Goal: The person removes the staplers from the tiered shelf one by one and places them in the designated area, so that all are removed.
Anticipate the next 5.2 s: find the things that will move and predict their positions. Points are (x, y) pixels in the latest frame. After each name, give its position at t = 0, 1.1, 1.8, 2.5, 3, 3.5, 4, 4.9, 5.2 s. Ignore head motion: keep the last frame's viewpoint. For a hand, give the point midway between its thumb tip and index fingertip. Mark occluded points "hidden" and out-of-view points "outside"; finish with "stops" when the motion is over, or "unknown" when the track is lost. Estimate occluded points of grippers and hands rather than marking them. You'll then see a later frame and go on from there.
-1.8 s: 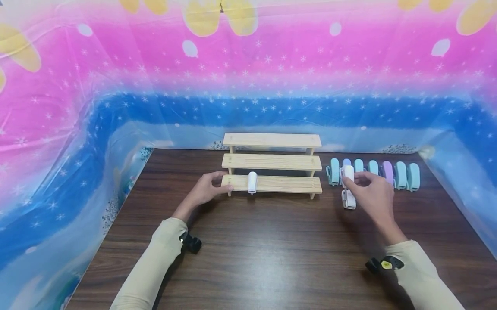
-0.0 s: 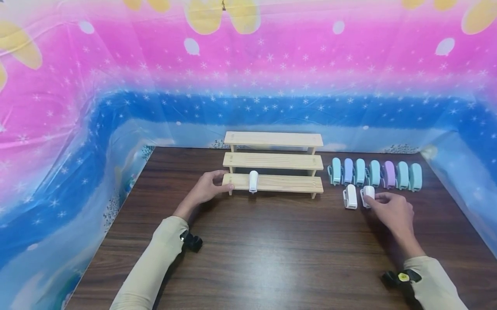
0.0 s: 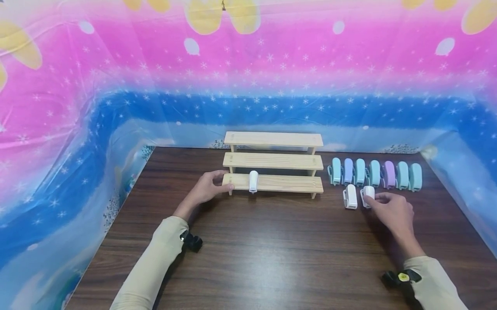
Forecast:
right hand: (359, 195) (363, 184) (336, 173) (292, 170) (269, 171) (255, 174) (250, 178) stops

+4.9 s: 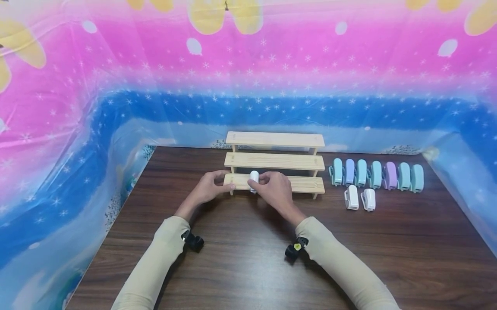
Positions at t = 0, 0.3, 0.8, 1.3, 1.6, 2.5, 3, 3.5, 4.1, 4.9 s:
white mini stapler: (254, 181) (254, 181) (257, 181) (263, 180) (270, 179) (297, 177) (315, 177) (335, 176) (359, 177) (385, 185)
right hand: (248, 179) (249, 180) (252, 180) (259, 180) (266, 178) (291, 176) (309, 175) (327, 173) (350, 174) (375, 181)

